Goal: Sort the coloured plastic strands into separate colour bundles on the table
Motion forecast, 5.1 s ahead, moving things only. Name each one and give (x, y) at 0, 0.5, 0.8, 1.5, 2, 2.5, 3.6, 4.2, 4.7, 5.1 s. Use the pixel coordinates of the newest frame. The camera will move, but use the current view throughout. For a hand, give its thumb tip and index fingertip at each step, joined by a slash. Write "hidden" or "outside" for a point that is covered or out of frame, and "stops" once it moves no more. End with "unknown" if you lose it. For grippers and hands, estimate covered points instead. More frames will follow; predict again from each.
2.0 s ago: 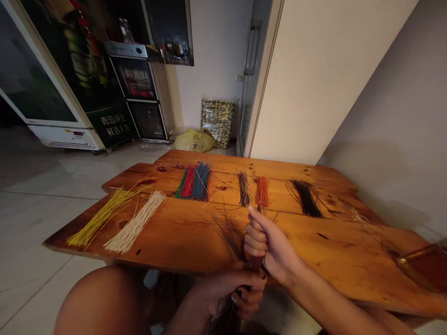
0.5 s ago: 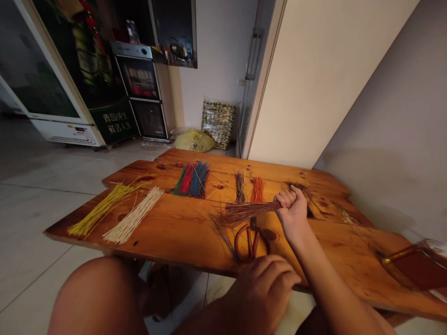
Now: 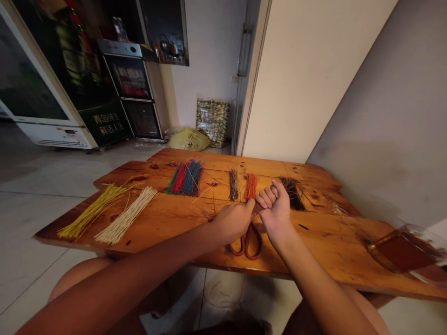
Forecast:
brown strand bundle: (254, 209) (245, 213) (212, 207) (200, 200) (201, 183) (215, 209) (204, 223) (247, 257) (254, 262) (260, 270)
red-handled scissors: (247, 237) (247, 237) (247, 237) (254, 233) (283, 219) (292, 231) (275, 239) (296, 234) (290, 235) (288, 239)
left hand: (254, 214)/(251, 210) (244, 220)/(239, 214) (224, 210)/(222, 207) (203, 204)/(206, 204) (220, 183)/(217, 185) (231, 197)/(225, 205) (217, 209)/(210, 220) (256, 251)/(246, 264) (260, 259)/(249, 274) (267, 270)/(260, 283)
right hand: (273, 181)/(280, 198) (284, 185)/(291, 202) (295, 185)/(298, 199) (263, 247)/(264, 237) (278, 233)/(281, 232) (288, 240)/(278, 228) (277, 262)/(261, 240) (278, 234)/(270, 224) (279, 235)/(274, 231) (273, 228)/(278, 236)

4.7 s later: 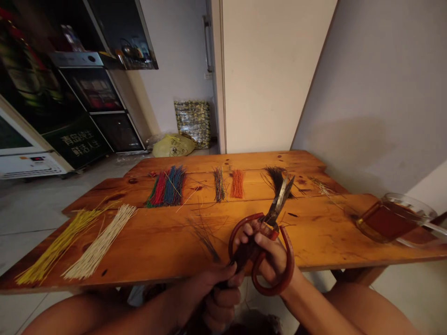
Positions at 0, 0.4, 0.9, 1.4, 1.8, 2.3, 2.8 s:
brown strand bundle: (230, 272) (241, 278) (228, 265) (180, 224) (199, 217) (203, 223) (213, 222)
red-handled scissors: (267, 233) (268, 236) (273, 220) (266, 250) (262, 250) (266, 233) hidden
left hand: (237, 267)/(228, 286) (248, 277)/(242, 293) (238, 246)/(230, 274) (204, 201)/(191, 216) (222, 197)/(208, 212) (232, 206)/(215, 220) (239, 203)/(222, 215)
right hand: (255, 235)/(252, 231) (251, 227)/(259, 235) (258, 216)/(257, 219) (266, 241)/(256, 259) (253, 249)/(252, 262) (257, 234)/(256, 245) unknown

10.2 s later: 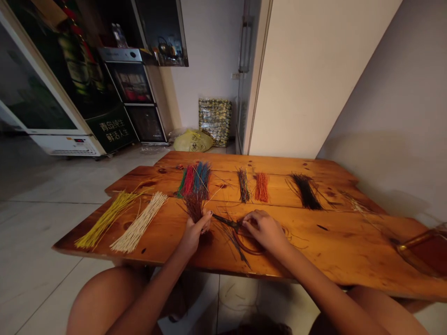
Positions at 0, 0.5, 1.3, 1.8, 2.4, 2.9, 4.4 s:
brown strand bundle: (199, 219) (197, 213) (189, 216) (193, 220) (200, 225) (216, 229) (221, 255)
left hand: (212, 213)/(204, 224) (207, 204)/(198, 223) (199, 204)/(192, 225) (200, 205)/(194, 225) (202, 205)/(200, 228) (228, 217)/(225, 241) (200, 201)/(191, 222)
right hand: (246, 221)/(246, 223) (227, 238)/(225, 225) (224, 250)/(226, 251) (224, 246)/(231, 250) (226, 250)/(241, 244) (214, 261)/(218, 269) (243, 287)/(252, 306)

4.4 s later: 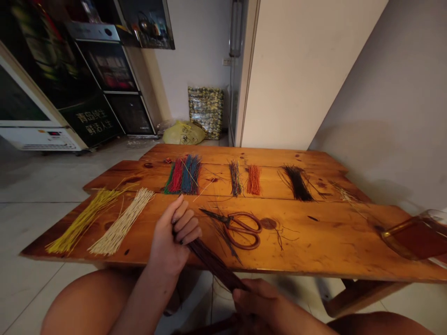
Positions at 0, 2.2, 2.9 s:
brown strand bundle: (206, 258) (274, 181) hidden
left hand: (183, 199)/(172, 223) (195, 213)/(197, 223) (193, 213)/(199, 217)
right hand: (229, 292)/(239, 309) (273, 191)/(277, 194) unknown

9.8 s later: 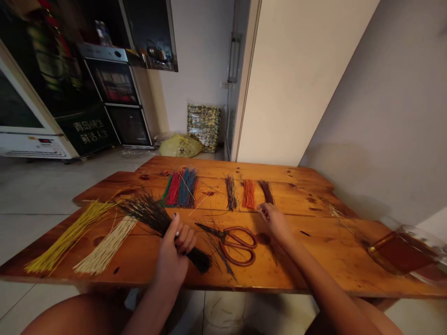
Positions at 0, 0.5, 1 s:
black strand bundle: (171, 231) (180, 236) (200, 244)
left hand: (181, 215)/(176, 239) (189, 217)/(187, 234) (209, 226)/(207, 238)
right hand: (260, 214)/(256, 213) (270, 217)/(270, 219) (234, 227)/(234, 232)

